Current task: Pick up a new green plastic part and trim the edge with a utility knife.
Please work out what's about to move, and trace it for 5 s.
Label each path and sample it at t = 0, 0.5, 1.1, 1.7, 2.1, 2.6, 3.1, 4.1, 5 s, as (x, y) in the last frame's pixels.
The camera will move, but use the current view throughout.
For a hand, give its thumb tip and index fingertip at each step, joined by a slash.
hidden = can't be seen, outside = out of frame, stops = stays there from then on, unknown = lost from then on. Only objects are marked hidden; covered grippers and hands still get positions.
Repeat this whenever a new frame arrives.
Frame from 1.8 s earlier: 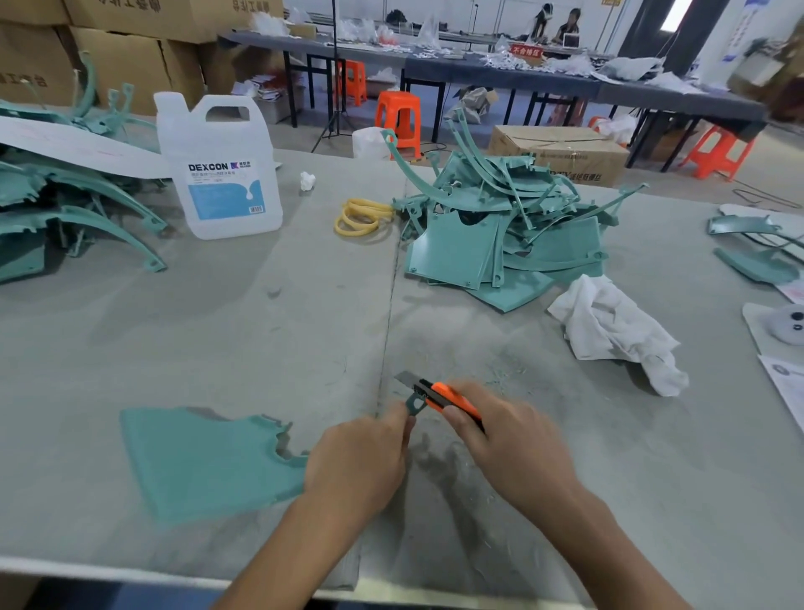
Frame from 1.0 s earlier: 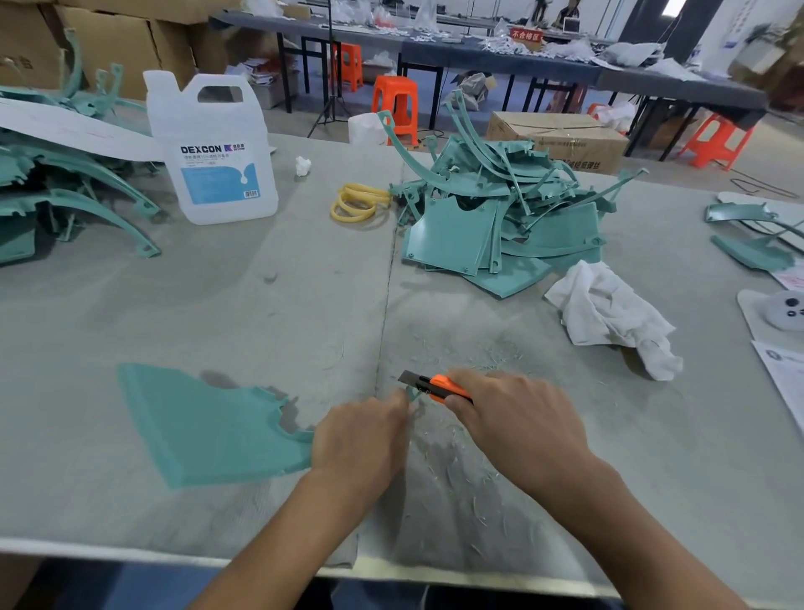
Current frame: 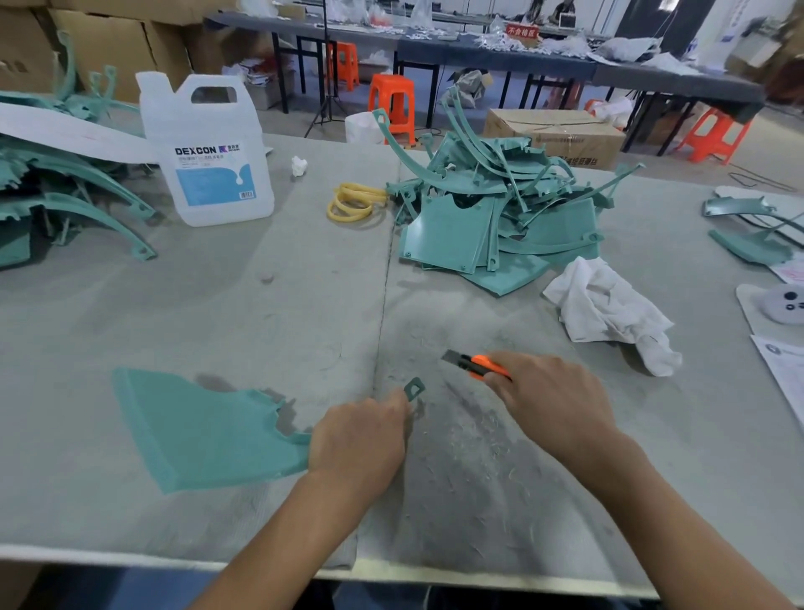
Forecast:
green plastic part with curved arm: (216, 431) (215, 441) (212, 445) (215, 445) (217, 453) (236, 446) (267, 362) (390, 216) (405, 217)
orange and black utility knife: (490, 369) (459, 393) (468, 402) (468, 401) (455, 381) (456, 376) (444, 372) (435, 383) (435, 379)
left hand: (399, 400)/(394, 403) (392, 400)/(393, 402) (395, 401)/(392, 397) (395, 402)/(391, 402) (409, 423)/(393, 422) (261, 486)/(186, 436) (230, 401)/(245, 367) (372, 325)/(373, 326) (377, 326)/(381, 330)
right hand: (485, 366)/(488, 366) (456, 391)/(451, 400) (466, 400)/(453, 406) (462, 401)/(453, 409) (422, 371)/(431, 377) (434, 377)/(433, 377) (409, 358)/(416, 376) (430, 384)/(431, 364) (431, 381)/(427, 359)

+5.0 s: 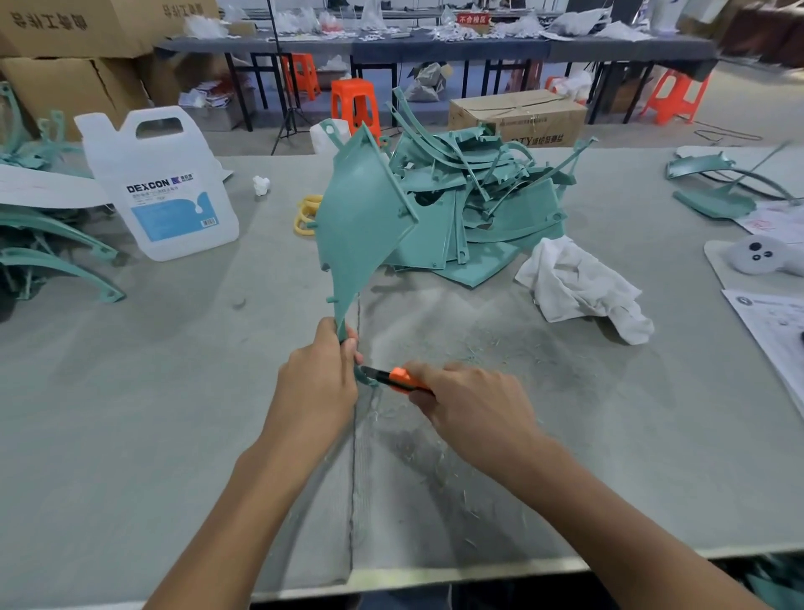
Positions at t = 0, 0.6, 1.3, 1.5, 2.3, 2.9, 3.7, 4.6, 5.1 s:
green plastic part with curved arm: (358, 226) (415, 289) (384, 433) (359, 440) (365, 397) (370, 403) (373, 399) (382, 412) (398, 427)
orange and black utility knife: (412, 381) (463, 405) (440, 388) (433, 394) (402, 361) (391, 379) (405, 367) stops
left hand: (346, 337)/(351, 341) (358, 372)/(371, 367) (346, 404)/(364, 418) (305, 391)/(325, 430) (353, 419)/(367, 407) (364, 417)/(376, 400) (360, 419)/(373, 401) (356, 428)/(375, 413) (366, 425)/(386, 422)
right hand: (408, 384)/(402, 362) (413, 295)/(404, 325) (429, 350)/(418, 409) (410, 362)/(383, 373) (369, 357)/(372, 371) (383, 382)/(387, 373) (396, 372)/(401, 358) (400, 372)/(404, 362) (399, 374)/(404, 374)

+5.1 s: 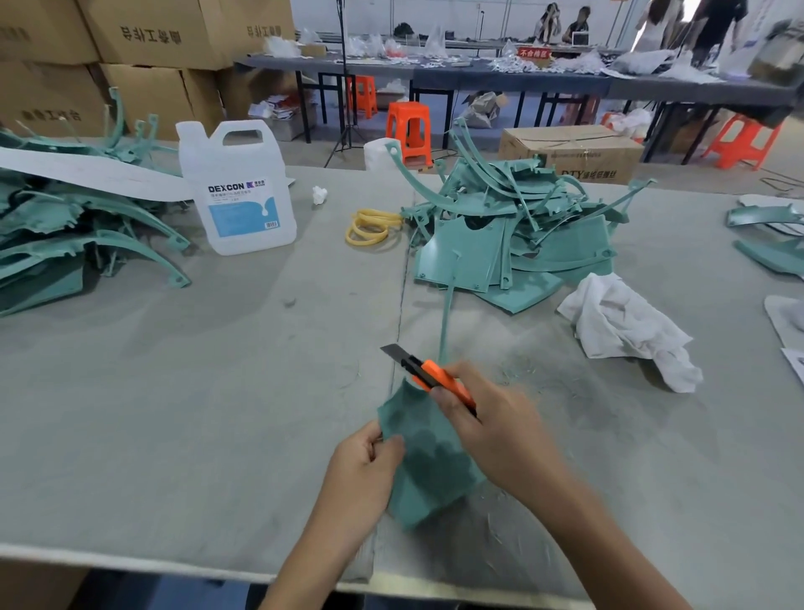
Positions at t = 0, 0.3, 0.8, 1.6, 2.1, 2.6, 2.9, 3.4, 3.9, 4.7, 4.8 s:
green plastic part with curved arm: (430, 440) (424, 449) (426, 448) (426, 449) (445, 466) (429, 443) (426, 443) (411, 381) (389, 357) (388, 364) (388, 365)
orange and black utility knife: (442, 382) (432, 416) (444, 404) (448, 404) (433, 385) (451, 398) (446, 398) (490, 359) (442, 419) (448, 379) (480, 362)
left hand: (399, 433)/(418, 433) (394, 426)/(408, 441) (396, 427)/(409, 436) (397, 429)/(409, 438) (431, 450)/(433, 451) (415, 457)/(421, 467) (413, 457)/(422, 460) (385, 406)/(379, 418) (380, 400)/(381, 365) (375, 394)/(377, 369) (374, 394)/(378, 369)
right hand: (438, 388)/(442, 389) (425, 420)/(434, 410) (438, 410)/(447, 402) (442, 406)/(454, 403) (424, 386)/(436, 400) (443, 404)/(454, 404) (439, 404)/(455, 408) (482, 368)/(479, 366) (434, 436)/(424, 394) (436, 385)/(435, 355) (467, 361)/(466, 337)

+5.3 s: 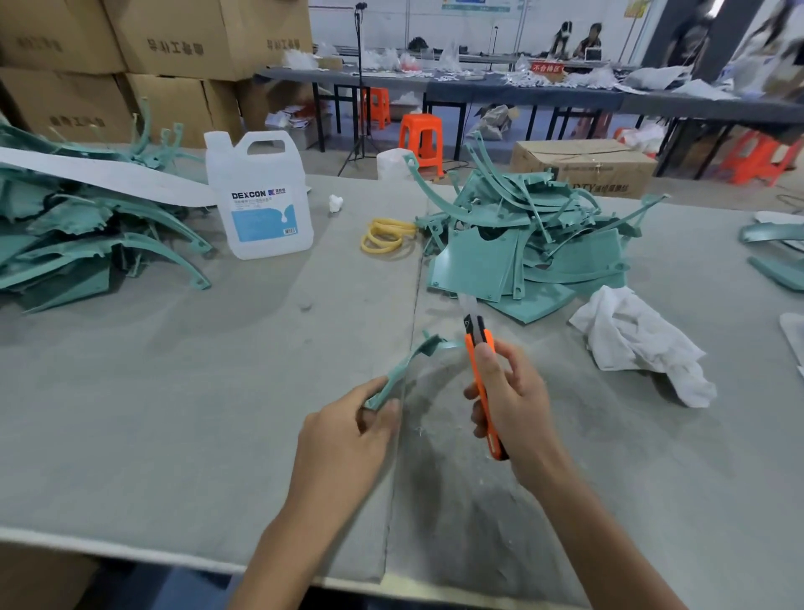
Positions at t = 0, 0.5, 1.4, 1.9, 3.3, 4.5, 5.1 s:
green plastic part with curved arm: (403, 369) (401, 392) (358, 369) (362, 367) (378, 380) (361, 363) (361, 362)
orange and black utility knife: (485, 384) (472, 382) (488, 417) (497, 407) (498, 398) (506, 355) (466, 392)
left hand: (393, 398)/(394, 373) (383, 429)/(358, 422) (354, 372)/(357, 372) (357, 368)/(357, 366) (350, 410)/(353, 404) (330, 394)/(336, 387) (331, 387)/(337, 380)
right hand: (474, 347)/(470, 344) (437, 387)/(432, 360) (476, 426)/(471, 407) (489, 415)/(480, 400) (469, 381)/(470, 391) (493, 355)/(496, 366) (457, 400)/(454, 403)

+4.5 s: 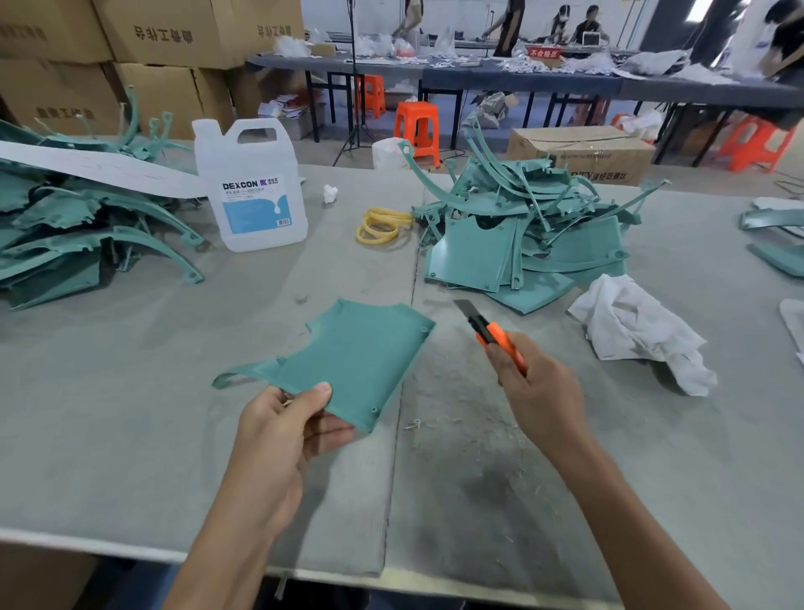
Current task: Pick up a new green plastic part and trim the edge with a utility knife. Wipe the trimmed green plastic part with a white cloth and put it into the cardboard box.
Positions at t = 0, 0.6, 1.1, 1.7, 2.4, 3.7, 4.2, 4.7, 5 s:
green plastic part with curved arm: (357, 356) (357, 354) (349, 345) (358, 360) (389, 380) (386, 344) (430, 384) (428, 380) (404, 378)
orange and black utility knife: (505, 346) (464, 385) (440, 415) (538, 407) (616, 411) stops
white cloth: (641, 330) (641, 330) (641, 330) (641, 330) (641, 330) (418, 352) (477, 318) (481, 317) (428, 355)
left hand: (326, 387)/(332, 380) (327, 380)/(332, 373) (320, 375)/(326, 371) (320, 389)/(326, 379) (355, 401)/(361, 391) (382, 369)/(414, 350) (395, 379)/(433, 362) (382, 375)/(430, 359) (384, 363)/(434, 359)
right hand: (491, 346)/(494, 356) (455, 392)/(452, 395) (431, 426)/(418, 419) (532, 402)/(523, 383) (604, 373)/(605, 352) (431, 357)/(411, 334) (472, 320)/(464, 313) (478, 319)/(468, 296) (427, 374)/(410, 334)

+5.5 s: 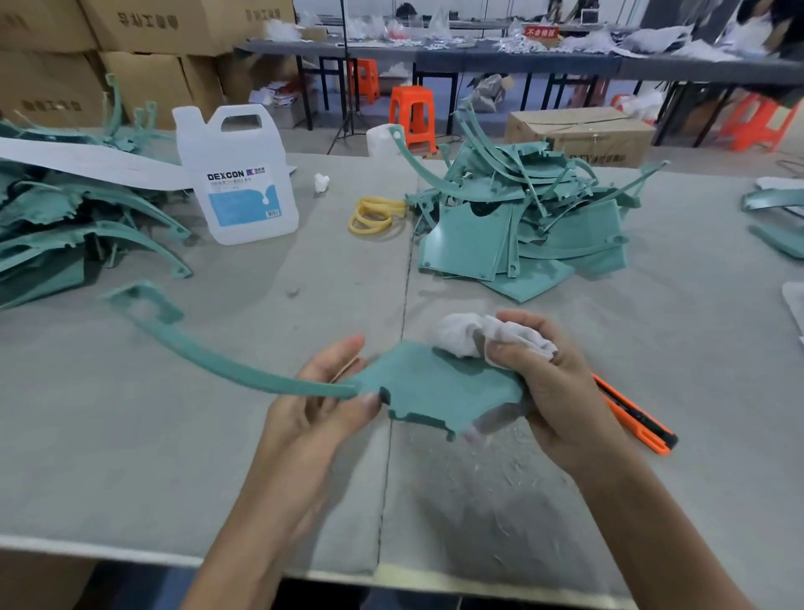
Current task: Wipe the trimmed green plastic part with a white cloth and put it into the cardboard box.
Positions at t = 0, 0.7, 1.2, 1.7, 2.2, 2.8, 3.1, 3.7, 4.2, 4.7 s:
green plastic part with curved arm: (427, 384) (412, 414) (371, 375) (412, 457) (419, 498) (396, 493) (383, 431) (388, 387) (381, 376) (374, 405)
white cloth: (492, 340) (422, 388) (443, 371) (459, 386) (445, 385) (380, 364) (426, 429) (448, 415) (453, 397) (614, 309)
left hand: (387, 413)/(376, 356) (325, 352)/(416, 354) (280, 346)/(365, 323) (383, 377)/(377, 357) (409, 405)/(417, 401) (411, 414)/(409, 415) (374, 360)/(382, 360) (350, 355)/(374, 355) (335, 344)/(356, 346) (314, 358)/(343, 359)
right hand: (487, 348)/(495, 325) (370, 393)/(353, 358) (392, 409)/(385, 358) (436, 385)/(438, 370) (455, 356)/(424, 341) (378, 352)/(382, 342) (426, 428)/(423, 411) (438, 452)/(411, 426) (437, 446)/(417, 410) (581, 311)/(588, 299)

